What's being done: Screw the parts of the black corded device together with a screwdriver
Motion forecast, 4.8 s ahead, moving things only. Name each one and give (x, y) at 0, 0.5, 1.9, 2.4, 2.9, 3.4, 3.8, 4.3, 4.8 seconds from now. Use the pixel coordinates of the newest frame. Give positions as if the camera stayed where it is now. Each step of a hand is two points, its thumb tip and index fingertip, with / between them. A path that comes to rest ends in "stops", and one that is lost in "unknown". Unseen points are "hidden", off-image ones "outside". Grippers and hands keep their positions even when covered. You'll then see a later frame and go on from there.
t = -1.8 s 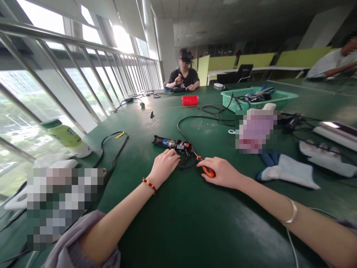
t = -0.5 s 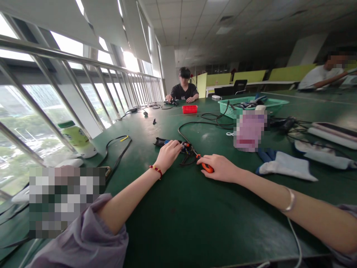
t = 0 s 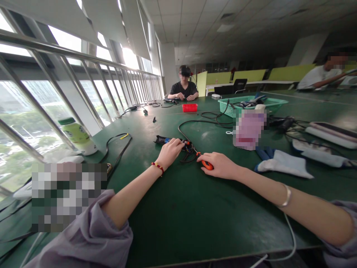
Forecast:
orange and black screwdriver: (204, 161) (203, 161) (203, 135) stops
black corded device: (174, 144) (174, 143) (178, 153) stops
left hand: (182, 147)/(184, 146) (179, 148)/(185, 142) (191, 158)/(184, 151) (192, 159)/(184, 151) (192, 159)/(184, 151) (192, 159)/(184, 151) (192, 159)/(184, 151) (191, 158)/(184, 151) (189, 157)/(186, 149)
right hand: (203, 168)/(198, 163) (203, 168)/(197, 160) (203, 125)/(204, 130) (204, 125)/(205, 131) (204, 125)/(206, 131) (200, 125)/(205, 133) (201, 128)/(203, 133) (200, 133)/(199, 126) (200, 127)/(203, 129)

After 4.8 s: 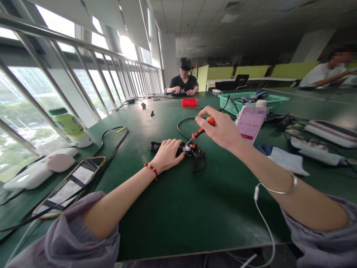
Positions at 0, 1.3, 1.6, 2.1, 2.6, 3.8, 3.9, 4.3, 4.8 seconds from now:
right hand: (198, 121)/(200, 123) (194, 123)/(199, 130) (192, 126)/(196, 126) (194, 129)/(195, 117) (191, 129)/(198, 110) (189, 130)/(194, 122) (192, 130)/(192, 121) (195, 127)/(199, 109) (195, 128)/(197, 117)

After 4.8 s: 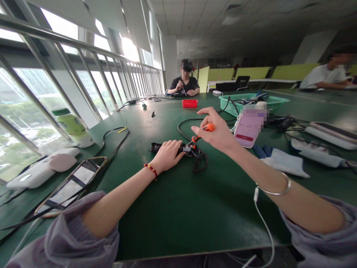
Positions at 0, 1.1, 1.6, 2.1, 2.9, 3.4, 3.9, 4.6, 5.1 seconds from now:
orange and black screwdriver: (200, 134) (199, 132) (196, 143) (174, 183) (175, 174) (177, 168) (185, 137) (194, 103) (188, 114)
black corded device: (176, 149) (176, 149) (166, 154) (140, 150) (100, 145) (176, 149) (175, 152) stops
left hand: (185, 153)/(183, 143) (185, 153)/(183, 144) (179, 158)/(170, 155) unknown
right hand: (195, 129)/(197, 119) (192, 133)/(199, 109) (186, 146)/(185, 149) (173, 191)/(170, 187) (173, 180)/(170, 177) (176, 181)/(168, 176) unknown

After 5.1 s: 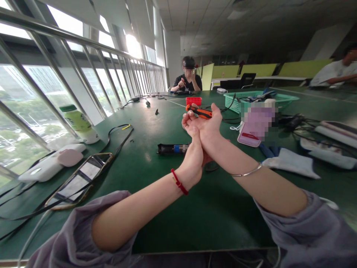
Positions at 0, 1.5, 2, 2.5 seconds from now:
orange and black screwdriver: (194, 110) (198, 114) (196, 103) (205, 135)
left hand: (195, 125)/(213, 125) (181, 116)/(196, 113) (136, 136)/(133, 136) (134, 138)/(135, 139)
right hand: (214, 102)/(197, 105) (197, 106)/(200, 109) (189, 103)/(190, 104) (201, 142)/(200, 137)

